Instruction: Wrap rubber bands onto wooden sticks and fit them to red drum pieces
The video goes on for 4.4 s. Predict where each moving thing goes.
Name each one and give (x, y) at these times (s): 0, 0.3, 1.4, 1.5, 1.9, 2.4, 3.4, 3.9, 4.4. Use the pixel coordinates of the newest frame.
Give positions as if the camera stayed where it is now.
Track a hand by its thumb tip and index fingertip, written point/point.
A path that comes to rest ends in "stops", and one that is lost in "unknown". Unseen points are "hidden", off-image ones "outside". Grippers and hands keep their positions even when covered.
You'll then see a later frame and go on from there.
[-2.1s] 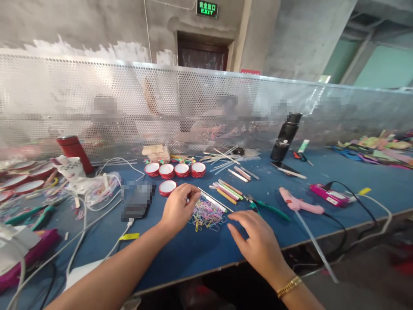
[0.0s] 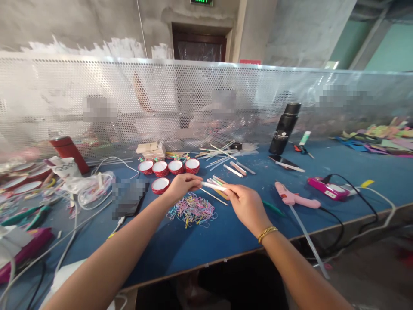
left hand: (202, 181)/(201, 180) (200, 179)/(204, 177) (204, 182)/(206, 183) (201, 181)/(206, 183) (197, 174)/(201, 175) (180, 193)/(184, 193) (111, 172)/(116, 171) unknown
right hand: (227, 190)/(221, 187) (226, 192)/(223, 193) (227, 194)/(225, 199) (227, 195)/(226, 200) (213, 191)/(218, 178) (215, 185)/(220, 183) (198, 197)/(197, 195) (181, 187)/(181, 188) unknown

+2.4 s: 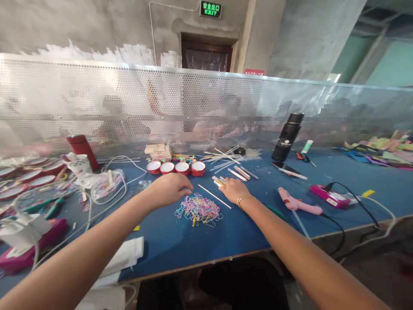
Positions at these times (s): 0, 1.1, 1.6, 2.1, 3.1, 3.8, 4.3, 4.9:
bunch of pastel-coloured sticks: (219, 182) (230, 188) stops
left hand: (189, 192)/(192, 192) (129, 168)/(133, 167) unknown
right hand: (220, 186)/(225, 185) (205, 196)/(204, 195) (189, 187)/(188, 188) unknown

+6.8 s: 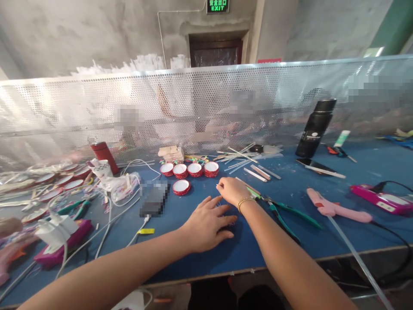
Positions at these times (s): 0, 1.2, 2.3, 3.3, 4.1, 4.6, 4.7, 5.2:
red-rimmed white drum piece: (181, 185) (190, 177) (198, 192) (202, 177) (208, 181) (206, 181) (206, 190) (202, 185)
left hand: (234, 236)/(237, 221) (185, 184)/(187, 185) (197, 181)/(192, 185) (196, 177)/(195, 167) (188, 173)/(192, 168) (190, 175)/(196, 165) (192, 175)/(196, 170) (202, 188)/(199, 187)
right hand: (219, 185)/(219, 188) (210, 184)/(209, 190) (202, 190)/(204, 193) (209, 177)/(206, 176) (215, 184)/(209, 185) (214, 183)/(209, 183) (214, 184)/(209, 186) (207, 180)/(207, 184)

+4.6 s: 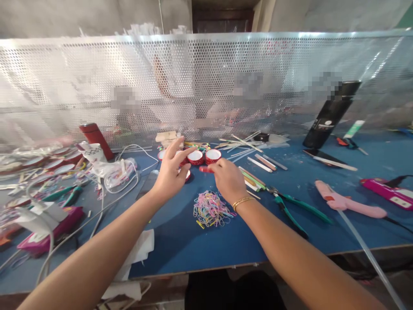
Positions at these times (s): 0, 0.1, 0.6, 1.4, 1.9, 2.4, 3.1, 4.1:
red-rimmed white drum piece: (206, 170) (207, 179) (202, 174) (194, 165) (193, 163) (193, 162) (193, 164) (191, 171)
left hand: (190, 163)/(196, 152) (191, 163)/(196, 157) (203, 178)/(199, 176) (190, 161)/(190, 167) (190, 160)/(189, 166) (188, 159)/(187, 167) (190, 160)/(186, 168) (189, 164)/(191, 168)
right hand: (216, 172)/(209, 172) (215, 174)/(210, 175) (208, 168)/(208, 172) (199, 212)/(206, 181) (197, 198)/(196, 199) (222, 192)/(223, 177) (232, 197)/(225, 180) (210, 195)/(205, 193)

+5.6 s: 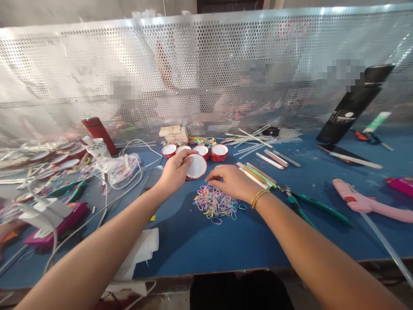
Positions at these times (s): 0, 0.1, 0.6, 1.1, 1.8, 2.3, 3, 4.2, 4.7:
red-rimmed white drum piece: (195, 167) (196, 166) (194, 168) (198, 165) (193, 161) (197, 164) (203, 172) stops
small rubber band: hidden hidden hidden (206, 171) (204, 169) (216, 166) (213, 171) stops
left hand: (193, 158)/(199, 155) (193, 158)/(199, 153) (193, 160)/(200, 152) (204, 169)/(204, 170) (194, 166)/(192, 168) (203, 166)/(203, 149) (206, 168)/(201, 165) stops
right hand: (210, 182)/(206, 184) (208, 185)/(203, 187) (208, 184)/(205, 187) (209, 174)/(208, 174) (214, 177)/(209, 178) (208, 178)/(211, 145) (204, 190)/(207, 155) (203, 191)/(204, 159) (202, 188)/(205, 164)

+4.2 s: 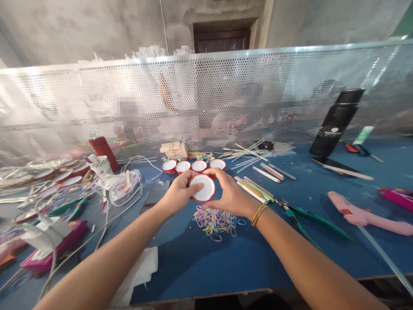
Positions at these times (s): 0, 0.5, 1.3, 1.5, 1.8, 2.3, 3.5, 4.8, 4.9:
small rubber band: (213, 186) (213, 184) (213, 177) (212, 181) (211, 183) (209, 185) (222, 188) hidden hidden
left hand: (206, 184)/(199, 181) (206, 183)/(199, 181) (204, 179)/(196, 178) (204, 183)/(199, 178) (202, 177)/(200, 178) (205, 179)/(199, 178) (199, 178)/(198, 176) stops
right hand: (203, 207)/(203, 175) (202, 203)/(204, 180) (214, 172)/(213, 179) (210, 179)/(212, 185) (209, 182)/(212, 186) (210, 184)/(211, 191) (224, 186)/(224, 188) (225, 213)/(219, 212) (224, 213)/(220, 213)

